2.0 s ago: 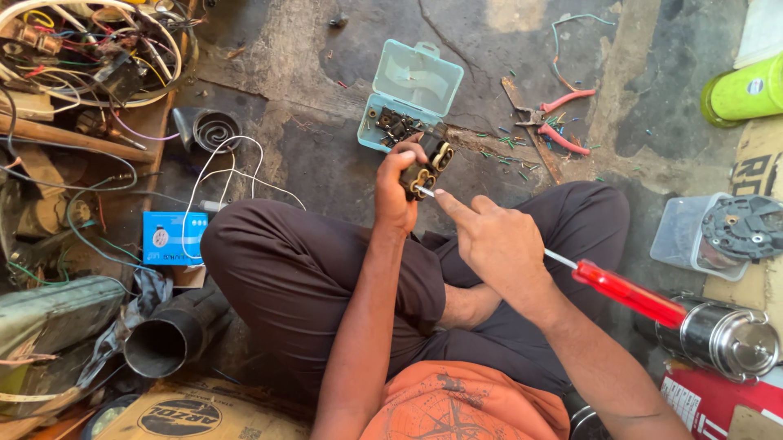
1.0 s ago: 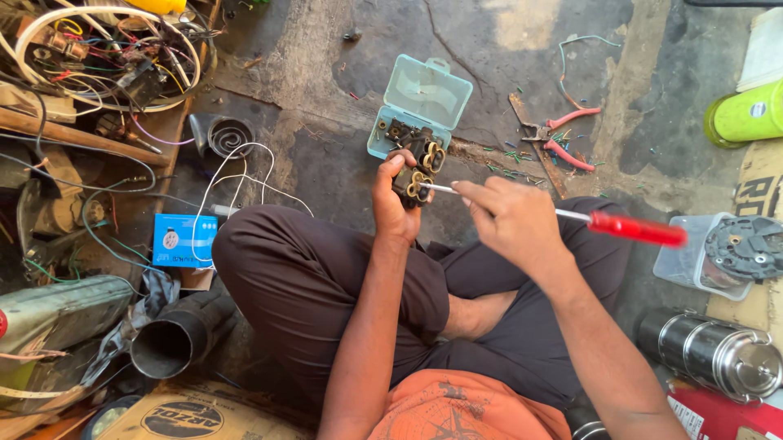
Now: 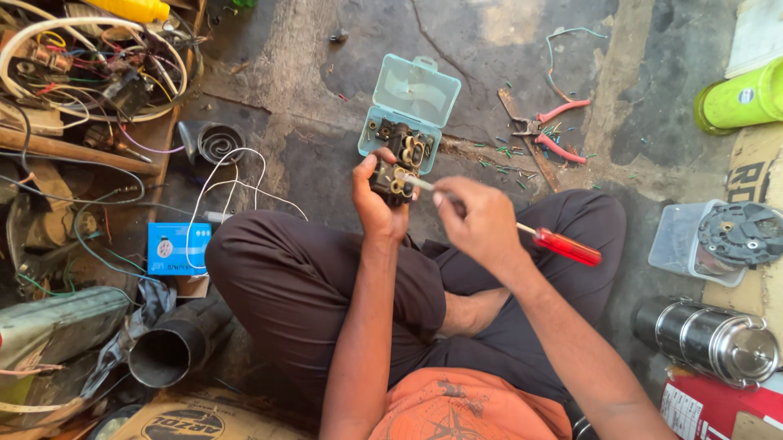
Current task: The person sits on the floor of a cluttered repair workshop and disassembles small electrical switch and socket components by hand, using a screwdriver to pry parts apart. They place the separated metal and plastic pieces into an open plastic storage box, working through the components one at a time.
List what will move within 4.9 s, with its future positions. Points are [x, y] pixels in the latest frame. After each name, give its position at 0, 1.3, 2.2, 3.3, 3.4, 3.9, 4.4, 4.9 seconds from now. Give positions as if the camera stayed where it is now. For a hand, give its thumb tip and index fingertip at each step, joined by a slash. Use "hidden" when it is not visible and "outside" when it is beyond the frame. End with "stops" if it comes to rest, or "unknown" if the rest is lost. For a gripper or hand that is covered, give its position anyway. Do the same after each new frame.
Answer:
red-handled screwdriver: [520, 226] [518, 187] stops
black plastic socket block: [399, 169] [437, 183] [437, 183] [436, 181] [437, 180] [440, 182] [437, 181] [433, 181]
brass four-ring plate: [403, 183] [441, 197] [446, 197] hidden hidden [446, 196] [447, 194] [441, 195]
brass four-ring plate: [412, 150] [450, 170] [449, 170] [451, 171] [452, 170] [453, 170] [450, 168] [444, 169]
left hand: [372, 161]/[388, 160] [425, 181]/[427, 155] [427, 181]/[425, 156] [435, 180]/[429, 158] [437, 181]/[431, 159] [435, 180]/[431, 158] [433, 179]/[426, 158] [428, 179]/[421, 158]
right hand: [440, 199]/[437, 189] [463, 184]/[467, 171] [452, 203]/[455, 180] [449, 194]/[450, 187] [451, 193]/[453, 186] [461, 192]/[460, 185] [451, 203]/[450, 183] [446, 200]/[449, 192]

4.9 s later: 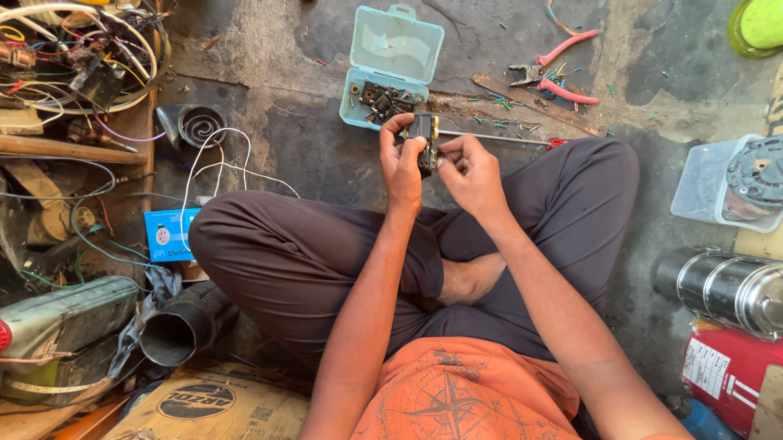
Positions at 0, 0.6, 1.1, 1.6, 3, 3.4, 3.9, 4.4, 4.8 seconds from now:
black plastic socket block: [425, 142] [435, 142] [434, 141] [427, 140] [413, 136] [370, 131] [350, 130] [357, 122] [396, 113]
brass four-ring plate: [434, 156] hidden hidden [437, 157] [423, 152] [375, 149] [355, 151] [362, 143] [407, 129]
brass four-ring plate: [436, 127] [451, 132] [449, 131] [442, 126] [423, 121] [377, 112] [356, 111] [364, 104] [406, 94]
small dark metal insert: hidden hidden hidden [463, 172] [448, 173] [447, 170] [447, 165] hidden hidden
left hand: [419, 140]/[410, 118] [436, 148]/[428, 120] [434, 148]/[426, 119] [430, 141]/[419, 114] [394, 133]/[394, 111] [334, 134]/[352, 104] [313, 137]/[331, 105] [325, 131]/[336, 98] [382, 122]/[372, 87]
right hand: [440, 161]/[443, 151] [450, 160]/[448, 156] [454, 157]/[445, 151] [455, 147]/[456, 157] [447, 155]/[446, 159] [429, 223]/[441, 215] [448, 154]/[441, 159] [402, 96]/[386, 88] [429, 130]/[433, 121]

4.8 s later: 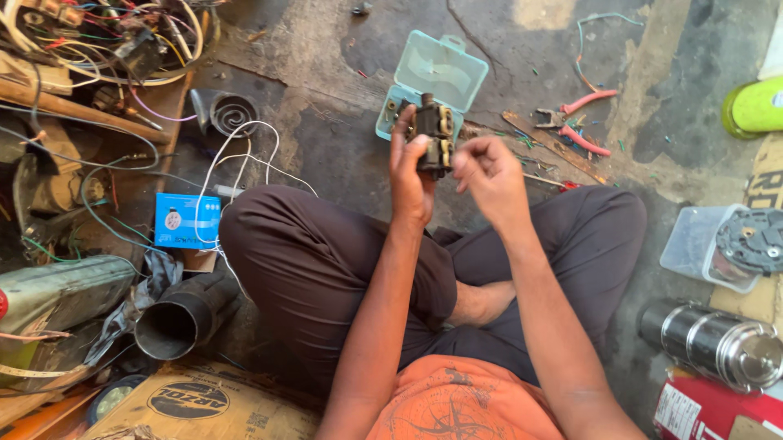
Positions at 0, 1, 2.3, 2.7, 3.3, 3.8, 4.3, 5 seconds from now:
black plastic socket block: [432, 136] [471, 182] [394, 147] [452, 166] [463, 207] [468, 207] [462, 195] [472, 192]
brass four-ring plate: [445, 153] [483, 198] [415, 119] [400, 123] stops
brass four-ring plate: [445, 120] [485, 169] [388, 124] [465, 151] [478, 169] [489, 184] [470, 133] [410, 112]
left hand: [419, 142]/[412, 108] [468, 192]/[482, 148] [382, 153]/[383, 109] [440, 141]/[448, 125] [479, 174]/[471, 166] [475, 172]/[479, 169] [451, 180]/[454, 164] [457, 158]/[469, 146]
right hand: [460, 157]/[464, 149] [490, 201]/[493, 213] [426, 118]/[431, 130] [467, 166]/[481, 171] [483, 185]/[485, 189] [498, 183]/[498, 194] [478, 138]/[480, 148] [494, 180]/[477, 170]

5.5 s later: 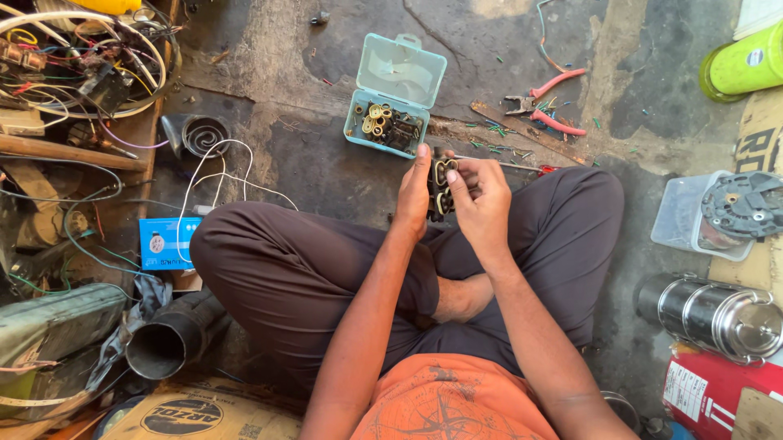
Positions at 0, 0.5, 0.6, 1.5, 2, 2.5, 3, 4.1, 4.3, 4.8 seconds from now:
black plastic socket block: [439, 188] [444, 194] [443, 196] [439, 194] [424, 193] [415, 186] [424, 184] [436, 173] [456, 173] [414, 184]
dark four-ring gasket: [444, 171] [449, 175] [449, 177] [454, 128] hidden hidden hidden hidden hidden hidden
dark four-ring gasket: [443, 203] [446, 211] [445, 211] [446, 206] [436, 201] [430, 200] [435, 201] [398, 101] stops
left hand: [419, 148]/[450, 156] [434, 153]/[457, 161] [436, 157]/[455, 168] [411, 149]/[433, 169] [390, 152]/[419, 168] [382, 155]/[410, 161] [391, 145]/[424, 158] [383, 155]/[436, 145] [406, 164]/[447, 156] [364, 158]/[404, 153]
right hand: [450, 174]/[454, 168] [443, 182]/[454, 189] [445, 182]/[453, 189] [466, 132]/[463, 148] [421, 129]/[427, 126] [428, 219]/[436, 191] [450, 197]/[444, 196] [449, 204]/[464, 165] [468, 190]/[480, 157] [456, 210]/[454, 180]

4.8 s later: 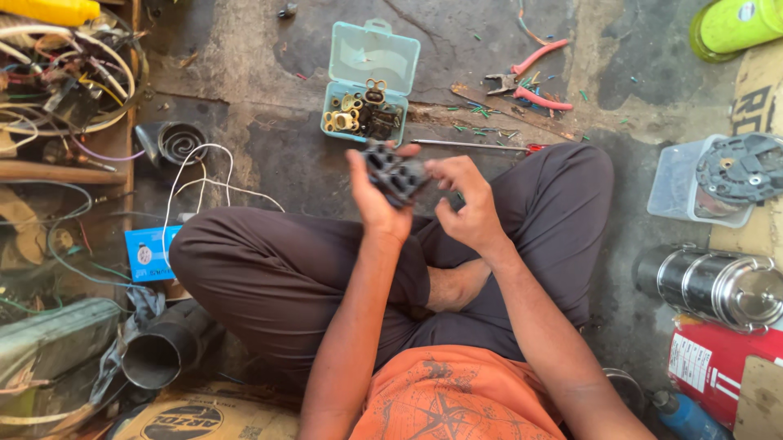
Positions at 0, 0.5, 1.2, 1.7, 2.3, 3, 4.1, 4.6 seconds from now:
black plastic socket block: [396, 174] [319, 167] [343, 159] [443, 184] [423, 214] stops
small black switch component: hidden hidden hidden [430, 137] [426, 158] [422, 157] [422, 160] [422, 164]
left hand: [344, 151]/[384, 143] [269, 161]/[309, 141] [298, 142]/[341, 125] [421, 148]/[424, 165] [418, 140]/[429, 126] [414, 130]/[434, 130] [414, 131]/[432, 131] [418, 132]/[428, 140]
right hand: [442, 197]/[436, 167] [375, 132]/[374, 124] [369, 116]/[371, 112] [438, 128]/[436, 131] [427, 150]/[426, 152] [432, 147]/[429, 135] [427, 157]/[428, 150] [430, 160]/[428, 149]

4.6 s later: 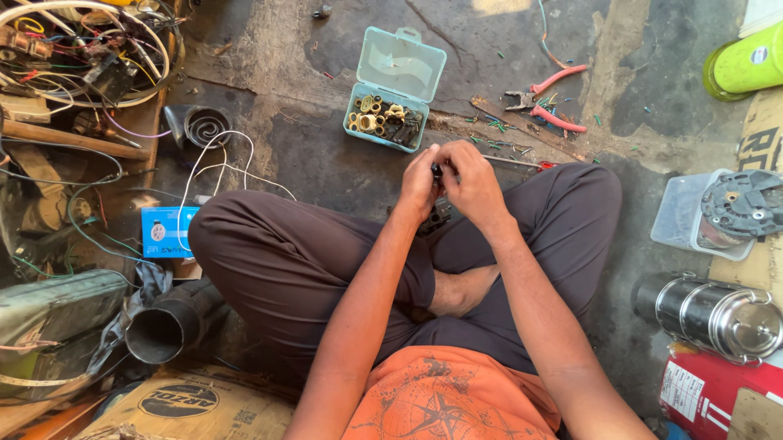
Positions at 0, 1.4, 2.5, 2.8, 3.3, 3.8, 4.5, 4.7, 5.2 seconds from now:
small black switch component: [437, 171] [444, 164] [446, 171] [433, 157] [440, 160] [434, 154] [447, 169] [442, 171] [443, 163]
left hand: [435, 141]/[444, 149] [441, 136]/[458, 132] [447, 135]/[464, 152] [420, 127]/[451, 136] [431, 128]/[452, 137] [414, 124]/[456, 137] [439, 128]/[456, 160] [430, 130]/[447, 166] [432, 129]/[452, 161]
right hand: [446, 167]/[445, 156] [455, 154]/[452, 156] [451, 171]/[454, 164] [467, 164]/[465, 159] [437, 167]/[438, 164] [460, 152]/[460, 150] [450, 178]/[449, 163] [446, 179]/[444, 166] [443, 180]/[445, 168]

